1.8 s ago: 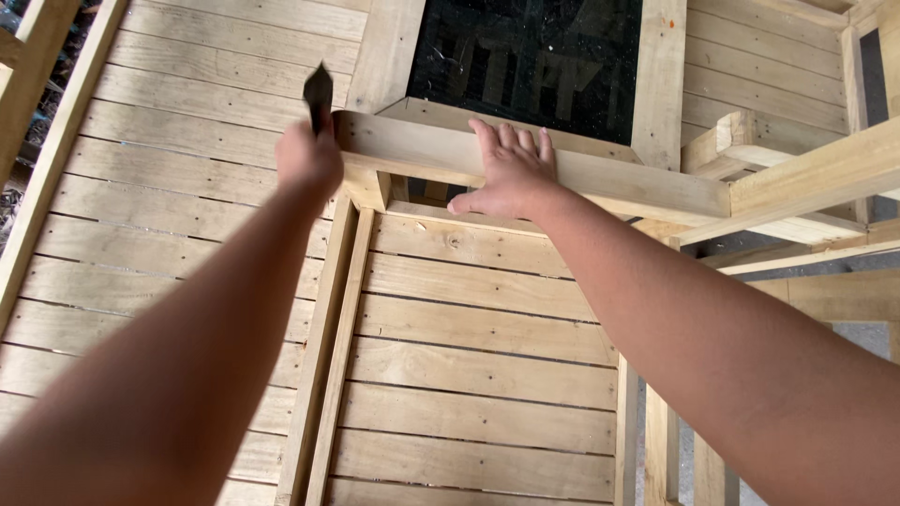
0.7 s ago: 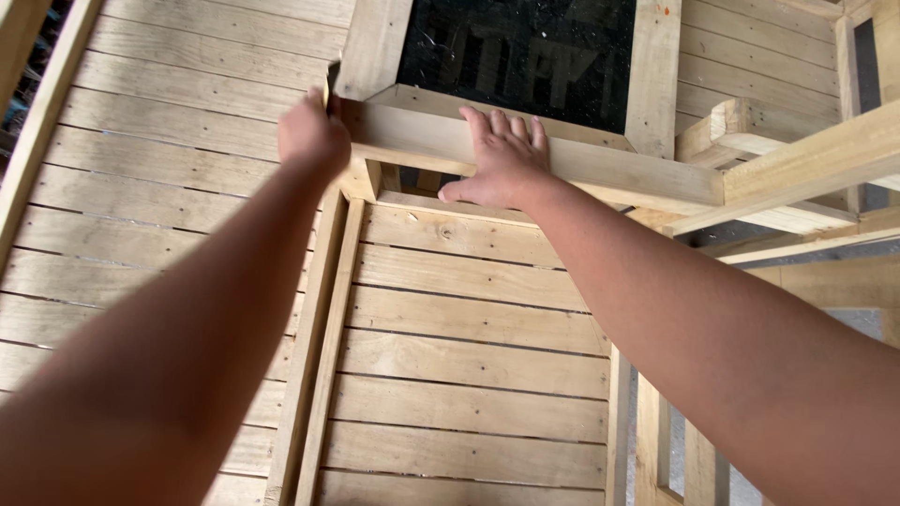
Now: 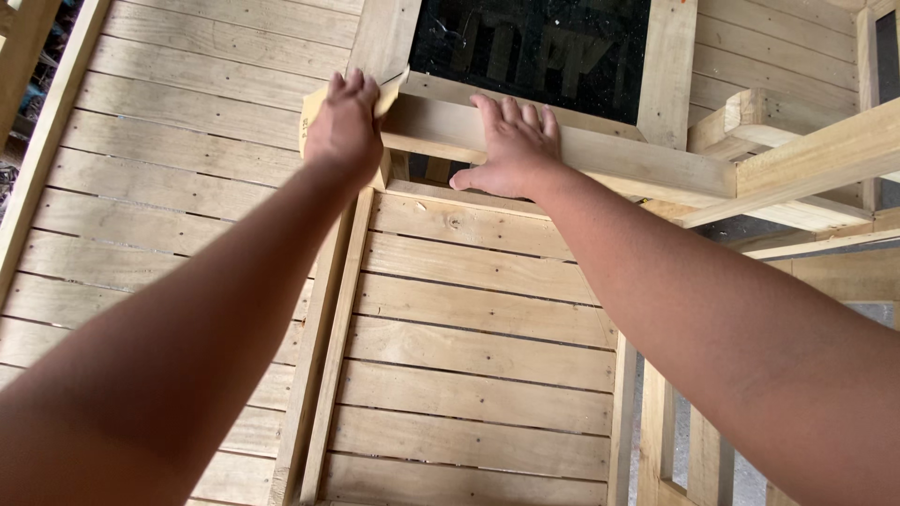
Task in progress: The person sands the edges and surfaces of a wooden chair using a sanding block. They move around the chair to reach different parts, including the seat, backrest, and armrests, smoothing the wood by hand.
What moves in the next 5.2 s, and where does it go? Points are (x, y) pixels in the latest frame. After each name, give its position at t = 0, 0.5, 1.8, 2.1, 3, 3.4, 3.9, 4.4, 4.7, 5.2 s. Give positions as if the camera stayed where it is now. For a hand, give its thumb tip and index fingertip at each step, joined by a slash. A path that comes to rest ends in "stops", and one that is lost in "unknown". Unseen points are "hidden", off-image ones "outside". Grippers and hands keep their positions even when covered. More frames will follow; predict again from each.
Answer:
black and tan sandpaper sheet: (352, 107) (389, 116) (625, 110) (499, 91) (665, 113) (508, 105) (487, 111) (526, 107) (618, 104) (617, 112)
left hand: (368, 108)/(371, 78) (408, 132)/(426, 88) (416, 67)/(358, 19) (421, 66)/(359, 13) (444, 81)/(377, 20) (447, 88)/(377, 21) (439, 86)/(380, 29) (437, 92)/(377, 37) (427, 83)/(369, 28) (430, 87)/(371, 34)
right hand: (454, 187)/(480, 91) (460, 183)/(485, 90) (623, 136)/(619, 99) (521, 128)/(508, 63) (643, 127)/(642, 89) (522, 146)/(502, 100) (506, 150)/(498, 102) (536, 143)/(537, 90) (612, 129)/(629, 90) (610, 130)/(608, 103)

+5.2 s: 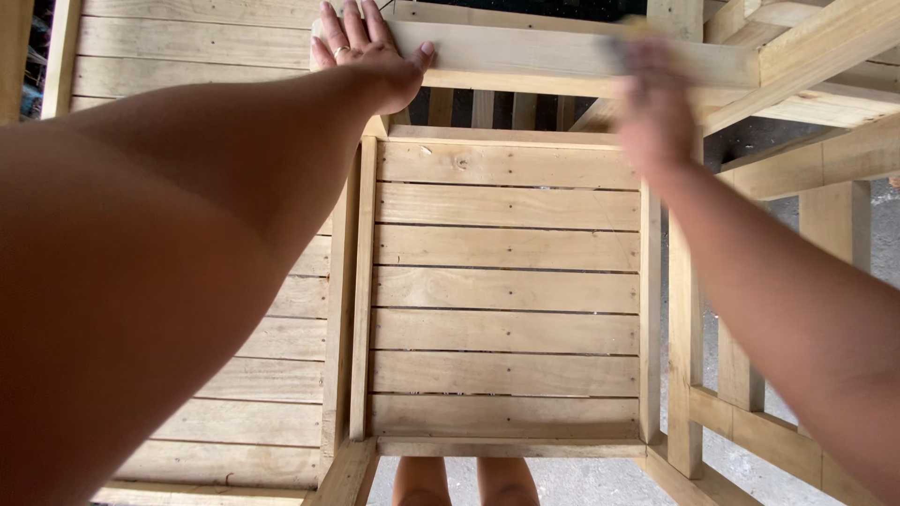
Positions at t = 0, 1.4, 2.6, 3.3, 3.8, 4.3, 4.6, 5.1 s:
black and tan sandpaper sheet: (633, 53) (582, 90) hidden (675, 31) (436, 119) (357, 97) (354, 91) (335, 88)
left hand: (432, 48)/outside (428, 74)/(386, 17) (458, 73)/(415, 25) (424, 142)/(394, 136) (399, 88)/(439, 114) (377, 67)/(393, 93) (367, 53)/(388, 79) (353, 55)/(379, 79)
right hand: (626, 73)/(622, 45) (569, 100)/(583, 57) outside outside (436, 121)/(441, 129) (472, 81)/(517, 7) (489, 96)/(500, 12) (503, 133)/(507, 12)

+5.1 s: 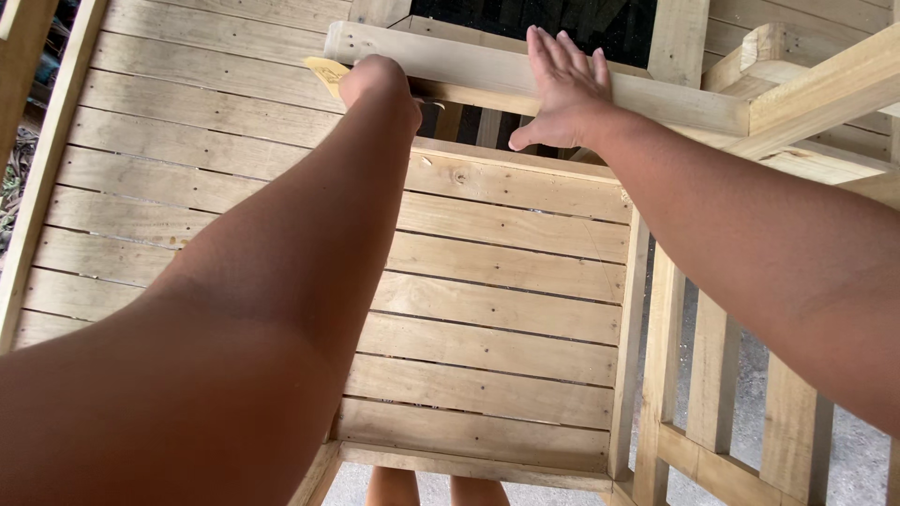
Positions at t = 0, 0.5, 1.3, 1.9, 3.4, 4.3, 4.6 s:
black and tan sandpaper sheet: (345, 79) (375, 85) (330, 64) (374, 73) outside (661, 10) outside
left hand: (368, 47)/(392, 73) (393, 64)/(419, 89) (353, 42)/(379, 66) (383, 42)/(404, 67) (446, 24)/outside (654, 44)/(689, 0) outside
right hand: (519, 151)/(538, 24) (525, 151)/(536, 20) (525, 157)/(545, 11) (529, 151)/(541, 12) (695, 150)/(757, 62) (718, 164)/(804, 81) (720, 158)/(802, 74)

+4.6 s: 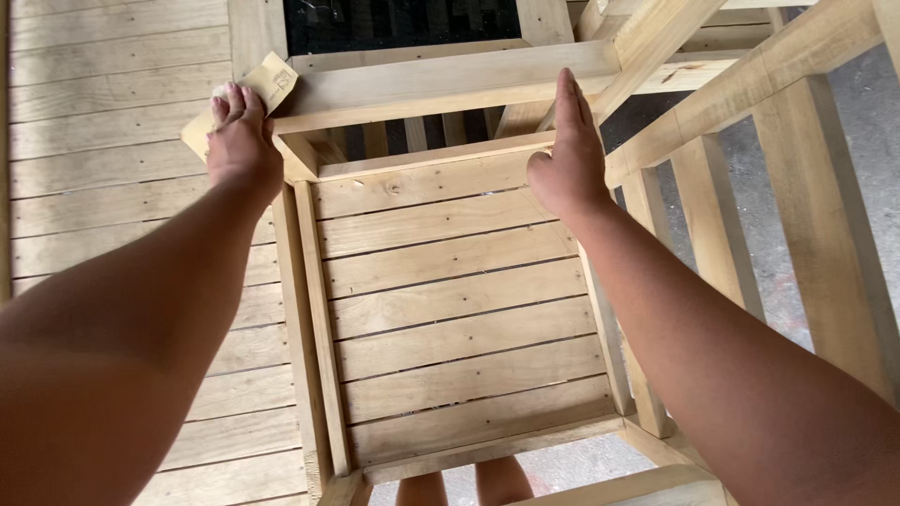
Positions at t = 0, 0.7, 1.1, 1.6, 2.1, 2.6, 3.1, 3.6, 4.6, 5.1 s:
black and tan sandpaper sheet: (242, 104) (458, 178) (509, 193) (616, 171) (656, 265) (878, 349) outside outside outside outside
left hand: (274, 120)/(252, 73) (457, 198)/(458, 199) (506, 186)/(513, 205) (597, 189)/(631, 148) (737, 298)/(698, 303) outside/(815, 325) outside outside outside unknown
right hand: (553, 156)/(572, 66) (572, 180)/(600, 120) (549, 245)/(587, 164) (863, 220)/outside outside outside unknown

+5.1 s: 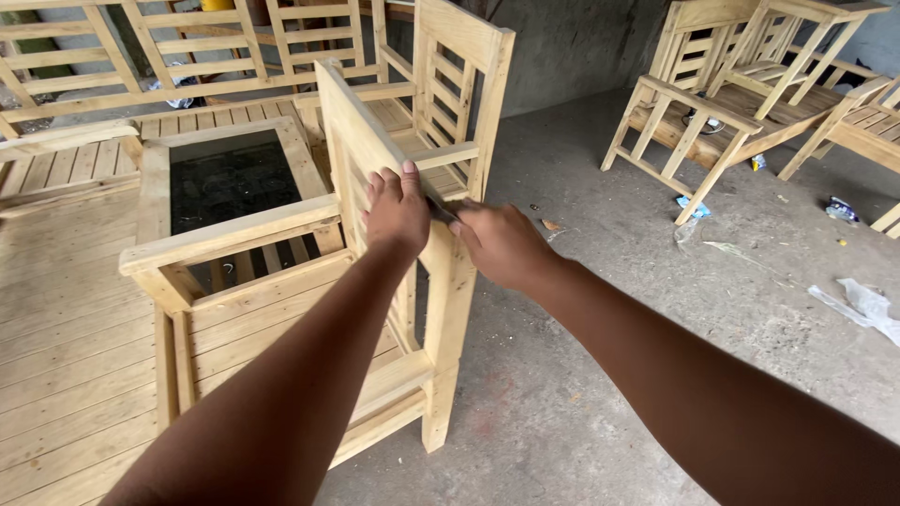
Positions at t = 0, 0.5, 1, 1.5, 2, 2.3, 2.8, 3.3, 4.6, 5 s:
black and tan sandpaper sheet: (442, 211) (482, 167) (494, 107) (472, 88) (445, 80) (398, 72) (345, 67) (364, 47) (388, 89) (341, 94)
left hand: (412, 166)/(386, 167) (469, 172)/(431, 137) (477, 121)/(455, 98) (453, 104)/(430, 88) (395, 98)/(370, 87) (344, 90)/(314, 79) (325, 80)/(305, 72) (321, 88)/(304, 84) (320, 99)/(302, 88) (317, 98)/(300, 78)
right hand: (457, 225)/(457, 223) (502, 177)/(499, 159) (506, 115)/(506, 106) (482, 85)/(482, 87) (444, 66)/(454, 83) (400, 52)/(397, 64) (339, 58)/(338, 64) (369, 49)/(370, 48) (389, 89)/(383, 87) (354, 101)/(337, 92)

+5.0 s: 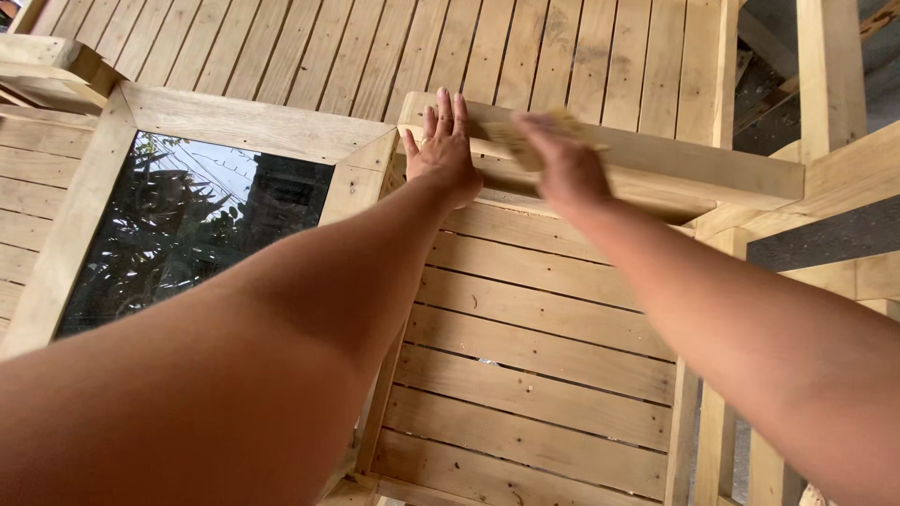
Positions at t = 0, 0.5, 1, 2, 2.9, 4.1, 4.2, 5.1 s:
black and tan sandpaper sheet: (546, 141) (529, 144) (553, 141) (745, 164) (431, 98) (510, 155) (439, 160) (422, 165)
left hand: (469, 180)/(460, 101) (448, 178)/(460, 96) (446, 185)/(464, 103) (456, 176)/(470, 94) (461, 43)/(447, 45) (527, 189)/(558, 146) (468, 201)/(485, 149) (430, 186)/(469, 141)
right hand: (565, 168)/(539, 134) (540, 175)/(520, 130) (553, 172)/(545, 124) (716, 168)/(746, 143) (553, 88)/(560, 102) (590, 232)/(626, 130) (599, 244)/(637, 136) (573, 246)/(626, 155)

